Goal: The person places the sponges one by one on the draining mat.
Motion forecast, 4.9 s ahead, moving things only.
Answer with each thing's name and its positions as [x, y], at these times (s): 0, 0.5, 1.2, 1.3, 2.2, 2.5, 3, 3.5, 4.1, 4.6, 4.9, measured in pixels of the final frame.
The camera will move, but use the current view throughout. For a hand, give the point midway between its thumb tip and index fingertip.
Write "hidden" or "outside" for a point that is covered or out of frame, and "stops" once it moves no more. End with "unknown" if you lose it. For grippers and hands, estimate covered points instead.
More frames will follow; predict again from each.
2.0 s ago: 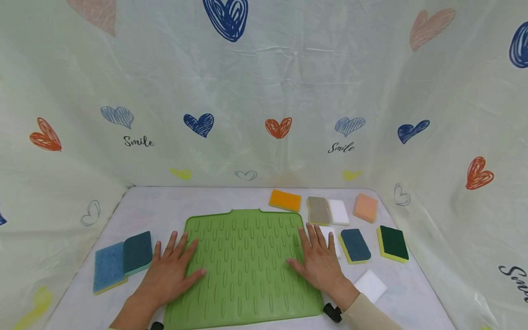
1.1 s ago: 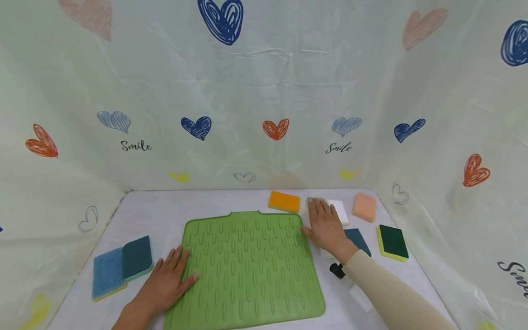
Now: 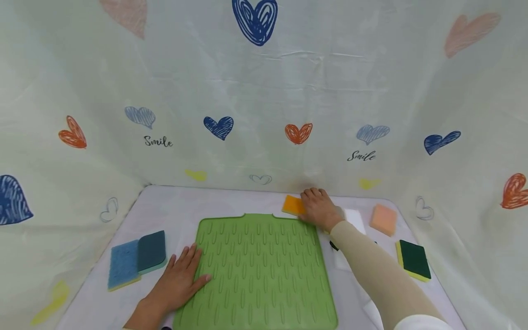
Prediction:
orange sponge: [297, 206] [297, 206] [298, 206] [297, 205] [270, 208] [254, 216] [231, 229] [230, 231] [227, 234] stops
right hand: [298, 208] [301, 209] [302, 209] [302, 209] [275, 219] [256, 228] [233, 239] [230, 240] [224, 241] [220, 246] [219, 241]

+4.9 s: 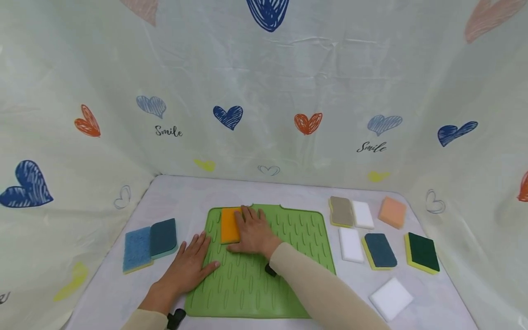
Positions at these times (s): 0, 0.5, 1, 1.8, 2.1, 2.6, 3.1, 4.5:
orange sponge: [232, 225] [226, 228] stops
right hand: [228, 230] [224, 230] [217, 230] [220, 229] [222, 228] [262, 211] [336, 202] [342, 214]

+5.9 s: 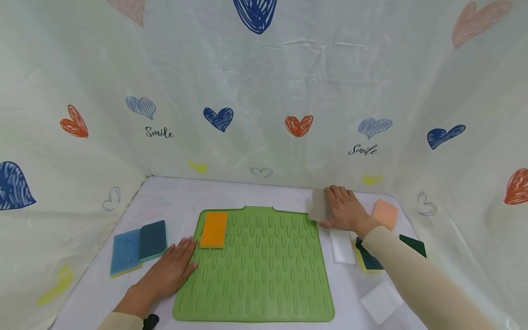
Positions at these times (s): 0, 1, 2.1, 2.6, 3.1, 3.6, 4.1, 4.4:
grey and yellow sponge: [321, 205] [293, 210] [243, 228] [238, 229] stops
right hand: [322, 207] [293, 213] [242, 231] [238, 232] [236, 231] [270, 211] [341, 206] [359, 214]

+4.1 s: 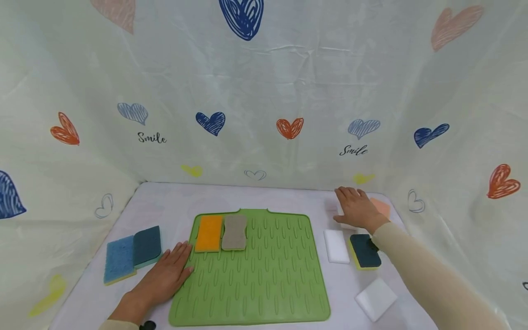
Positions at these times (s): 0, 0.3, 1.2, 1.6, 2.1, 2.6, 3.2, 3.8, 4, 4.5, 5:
white sponge: [347, 216] [347, 216] [350, 215] [343, 208] [330, 206] [314, 207] [278, 221] [262, 230] [261, 231] stops
right hand: [334, 206] [352, 213] [352, 218] [347, 209] [333, 209] [316, 210] [278, 222] [262, 232] [260, 232] stops

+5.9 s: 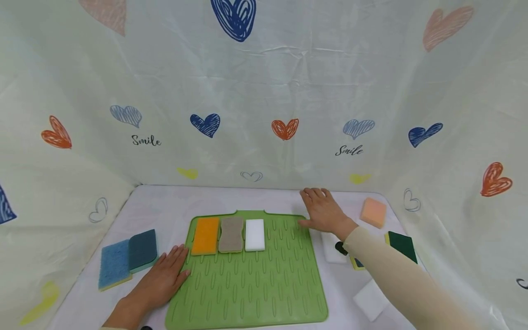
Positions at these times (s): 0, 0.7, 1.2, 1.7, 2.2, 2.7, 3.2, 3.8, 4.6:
peach sponge: [374, 213] [374, 213] [375, 212] [374, 212] [372, 211] [372, 211] [371, 211] [364, 205] [328, 207]
right hand: [298, 209] [363, 201] [382, 208] [382, 212] [379, 215] [378, 216] [381, 217] [370, 207] [330, 209]

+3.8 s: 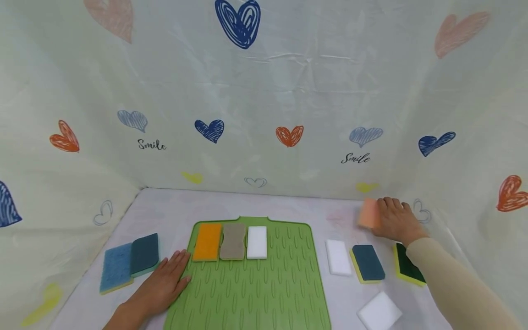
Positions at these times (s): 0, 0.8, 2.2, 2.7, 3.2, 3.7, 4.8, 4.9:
peach sponge: [370, 214] [333, 215] [281, 240] stops
white sponge: [338, 258] [338, 258] [338, 258] [338, 258] [338, 258] [338, 258] [339, 257] [340, 247]
right hand: [377, 217] [335, 218] [281, 241] [278, 243] [279, 242] [306, 232] [339, 254] [340, 249]

